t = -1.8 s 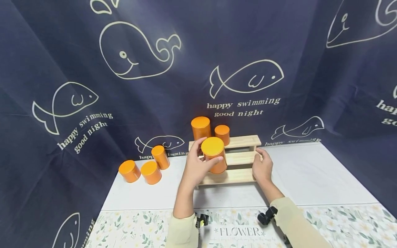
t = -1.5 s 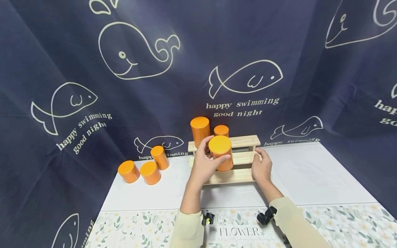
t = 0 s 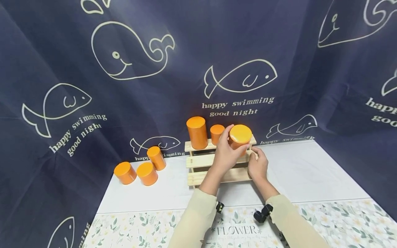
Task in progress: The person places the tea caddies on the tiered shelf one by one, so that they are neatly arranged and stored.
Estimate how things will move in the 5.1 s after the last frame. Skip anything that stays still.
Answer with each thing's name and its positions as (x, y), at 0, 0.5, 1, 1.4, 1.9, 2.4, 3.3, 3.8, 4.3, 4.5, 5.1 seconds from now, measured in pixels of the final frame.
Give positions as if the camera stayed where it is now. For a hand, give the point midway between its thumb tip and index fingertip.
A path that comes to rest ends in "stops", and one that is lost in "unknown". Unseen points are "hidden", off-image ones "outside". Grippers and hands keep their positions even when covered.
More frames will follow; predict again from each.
large orange tea caddy: (239, 139) (240, 132) (239, 129) (239, 128) stops
left hand: (244, 134) (245, 128) (248, 125) (247, 124) (247, 123) (246, 123) (245, 121) (247, 120) (247, 130) (245, 133) (226, 139)

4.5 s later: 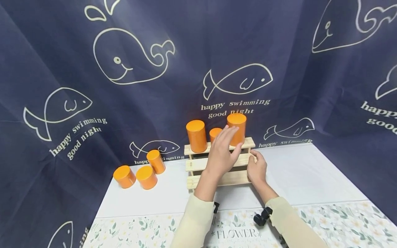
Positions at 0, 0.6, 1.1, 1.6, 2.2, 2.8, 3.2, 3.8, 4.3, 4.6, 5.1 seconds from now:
left hand: (244, 136) (225, 142) (208, 141) (190, 137) (165, 139) (149, 144) (134, 149) (123, 157) (114, 169) (117, 172) (119, 174)

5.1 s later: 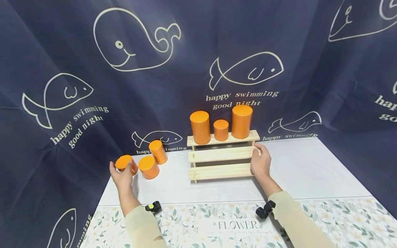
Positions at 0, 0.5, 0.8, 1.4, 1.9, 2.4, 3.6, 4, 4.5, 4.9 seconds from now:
short wide orange tea caddy: (127, 166) (129, 167) (129, 168) (123, 168) (117, 164) (116, 162) (128, 153) (135, 150) (140, 148) (147, 146)
left hand: (121, 163) (126, 166) (127, 167) (119, 166) (111, 162) (106, 161) (122, 145) (130, 143) (137, 139) (145, 138)

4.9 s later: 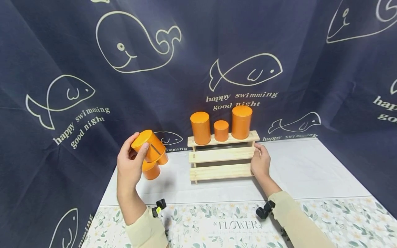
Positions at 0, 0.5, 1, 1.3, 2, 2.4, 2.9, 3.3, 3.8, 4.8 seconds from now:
short wide orange tea caddy: (149, 145) (159, 145) (167, 145) (172, 146) (181, 145) (187, 146) (191, 147) (194, 147) (196, 148) (201, 152)
left hand: (146, 138) (158, 138) (169, 141) (174, 142) (184, 143) (191, 145) (194, 147) (198, 145) (199, 145) (205, 150)

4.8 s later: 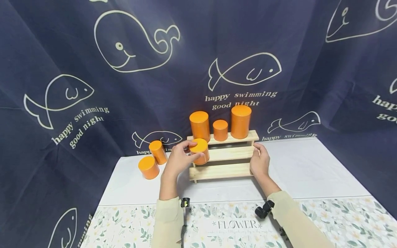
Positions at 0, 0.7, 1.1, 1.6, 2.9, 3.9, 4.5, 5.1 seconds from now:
left hand: (204, 150) (204, 151) (204, 151) (203, 150) (201, 148) (168, 145) (158, 146) (159, 143)

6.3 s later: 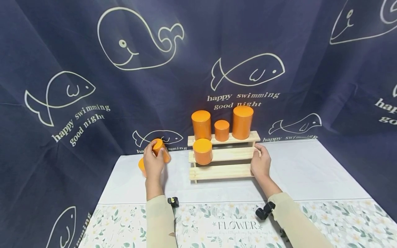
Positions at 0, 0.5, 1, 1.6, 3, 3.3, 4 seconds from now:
slim orange tea caddy: (161, 151) (161, 147) (162, 143) (168, 141) (186, 132) (190, 131) (197, 131)
left hand: (162, 145) (161, 141) (160, 136) (168, 133) (185, 129) (190, 129) (197, 130)

